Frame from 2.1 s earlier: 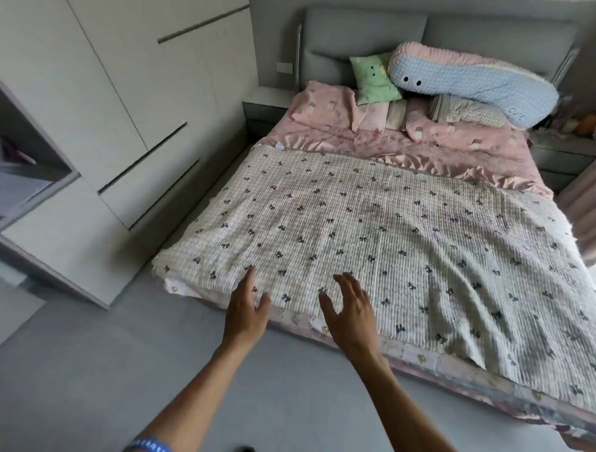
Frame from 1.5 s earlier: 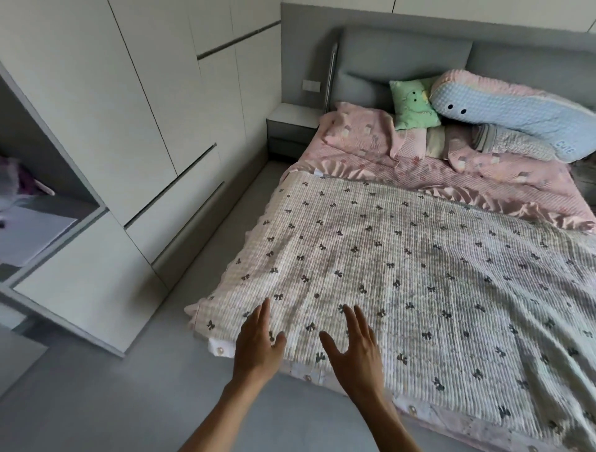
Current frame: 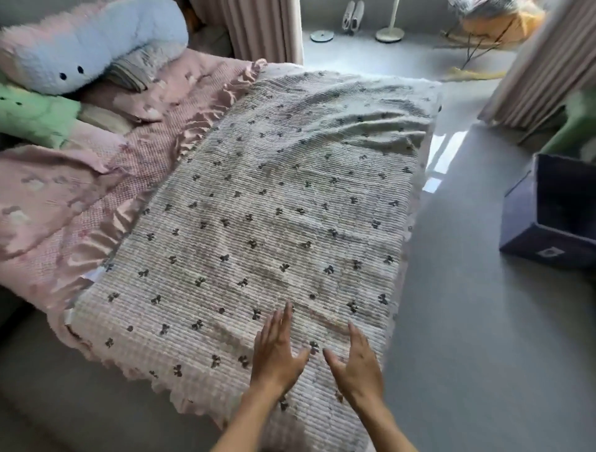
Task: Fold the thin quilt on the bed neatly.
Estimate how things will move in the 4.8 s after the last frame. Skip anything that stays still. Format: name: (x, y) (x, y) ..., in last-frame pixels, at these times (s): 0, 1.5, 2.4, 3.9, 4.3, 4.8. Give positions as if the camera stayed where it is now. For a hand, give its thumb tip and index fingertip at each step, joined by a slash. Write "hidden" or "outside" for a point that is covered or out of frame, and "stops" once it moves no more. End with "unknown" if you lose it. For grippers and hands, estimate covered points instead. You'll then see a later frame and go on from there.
cream checked quilt with black bows and pink ruffle: (275, 210) (274, 229) (258, 216) (245, 219) (229, 218) (219, 256)
left hand: (315, 345)/(288, 298) (348, 361)/(338, 355) (249, 312)/(247, 319) (97, 266)/(100, 267) (81, 270)/(83, 271) (62, 303)/(60, 305)
right hand: (327, 344)/(355, 319) (316, 373)/(325, 355) (266, 269)/(274, 274) (133, 208)/(135, 216) (117, 211)/(118, 218) (116, 214)/(119, 221)

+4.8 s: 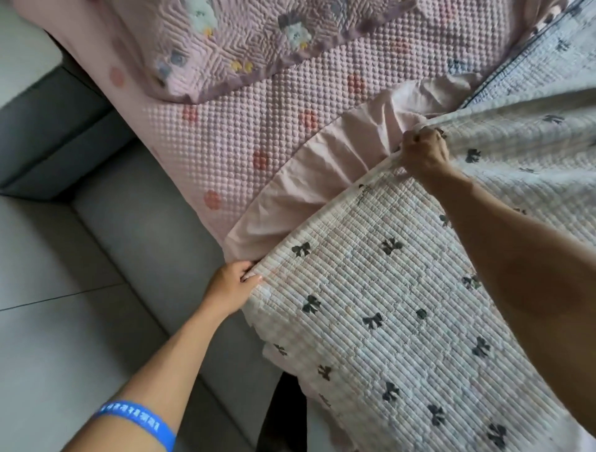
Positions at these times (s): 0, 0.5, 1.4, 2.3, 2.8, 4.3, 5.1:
cream checked quilt with black bows and pink ruffle: (447, 242) (428, 199) (510, 96) stops
left hand: (261, 276)/(259, 279) (250, 232)/(245, 235) (309, 239)/(312, 186) unknown
right hand: (409, 135)/(400, 151) (371, 96)/(365, 118) (345, 221)/(356, 178) unknown

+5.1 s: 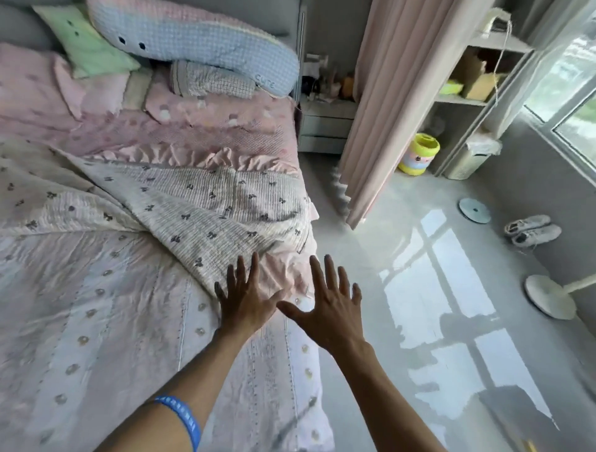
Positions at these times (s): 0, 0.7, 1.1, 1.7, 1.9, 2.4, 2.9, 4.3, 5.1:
cream checked quilt with black bows and pink ruffle: (130, 196) (130, 196) (130, 196) (130, 196) (130, 196) (139, 221) (150, 214) (182, 177) (192, 165)
left hand: (288, 287)/(253, 250) (353, 209)/(313, 195) (300, 187)/(268, 181) (252, 180)/(223, 180) (227, 198)/(201, 203) (197, 251)/(182, 270) (226, 194)/(228, 202) (287, 175)/(282, 177) (301, 181)/(295, 183)
right hand: (280, 303)/(315, 254) (379, 213)/(369, 180) (329, 175)/(317, 149) (265, 156)/(241, 145) (238, 185)/(216, 173) (219, 230)/(205, 230) (216, 187)/(216, 191) (286, 152)/(277, 152) (292, 156)/(290, 156)

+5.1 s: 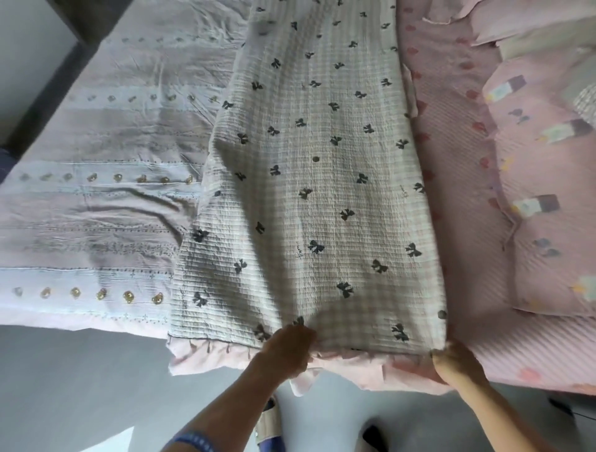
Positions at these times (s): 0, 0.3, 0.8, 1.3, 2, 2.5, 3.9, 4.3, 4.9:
cream checked quilt with black bows and pink ruffle: (321, 126) (320, 128) (306, 155) (307, 161) (307, 128) (307, 128) (309, 163) (295, 141) (297, 115)
left hand: (301, 348)/(308, 335) (303, 343)/(303, 324) (234, 290)/(201, 268) (198, 273)/(193, 283) (192, 312)/(171, 272) (206, 232)/(187, 173) (194, 295)/(179, 302) (220, 240)/(209, 191) (240, 227)/(254, 214)
right hand: (430, 356)/(436, 351) (417, 342)/(441, 320) (305, 334)/(310, 287) (306, 316)/(298, 308) (281, 328)/(277, 296) (284, 245)/(292, 201) (295, 312)/(307, 273) (206, 276)/(229, 261) (280, 264)/(282, 247)

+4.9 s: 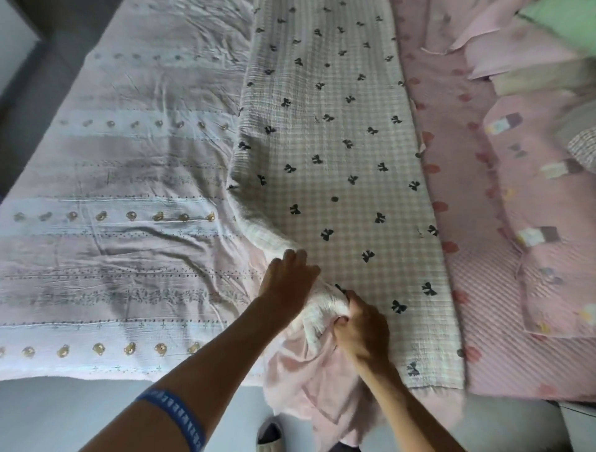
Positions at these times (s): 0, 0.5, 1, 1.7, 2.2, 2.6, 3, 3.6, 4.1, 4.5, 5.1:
cream checked quilt with black bows and pink ruffle: (331, 158) (328, 135) (328, 153) (326, 160) (329, 144) (328, 140) (327, 147) (328, 138) (331, 147) (327, 151) (331, 137)
left hand: (302, 283)/(313, 268) (285, 195)/(267, 219) (274, 209)/(263, 211) (274, 217)/(280, 183) (288, 191)/(284, 188) (269, 212)/(240, 193) (251, 207)/(233, 203) (263, 169)/(243, 160) (255, 207)/(245, 209) (270, 265)/(273, 232) (258, 236)/(269, 232)
right hand: (345, 319)/(342, 299) (353, 180)/(353, 163) (373, 245)/(394, 205) (368, 251)/(369, 234) (377, 194)/(371, 186) (356, 232)/(356, 207) (374, 219)/(409, 207) (395, 213)/(403, 211) (376, 222)/(382, 232) (358, 270)/(362, 240) (387, 256)/(386, 256)

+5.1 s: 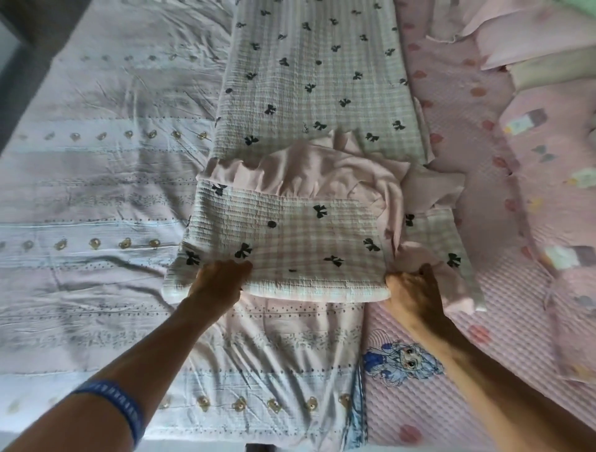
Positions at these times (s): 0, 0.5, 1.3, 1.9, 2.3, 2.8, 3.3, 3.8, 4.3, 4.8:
cream checked quilt with black bows and pink ruffle: (319, 149) (286, 219) (299, 160) (307, 178) (301, 174) (297, 185) (297, 185) (296, 196) (285, 253) (295, 185)
left hand: (229, 278)/(243, 271) outside (202, 191)/(196, 184) (224, 242)/(200, 201) (203, 186)/(185, 185) (222, 275)/(218, 251) (198, 340)/(224, 297) (202, 325)/(221, 307) outside (193, 181)/(201, 170)
right hand: (392, 296)/(391, 297) outside (391, 206)/(394, 208) (358, 215)/(352, 184) (350, 206)/(350, 196) (307, 264)/(313, 241) (331, 345)/(329, 307) (354, 341)/(342, 332) outside (361, 191)/(359, 187)

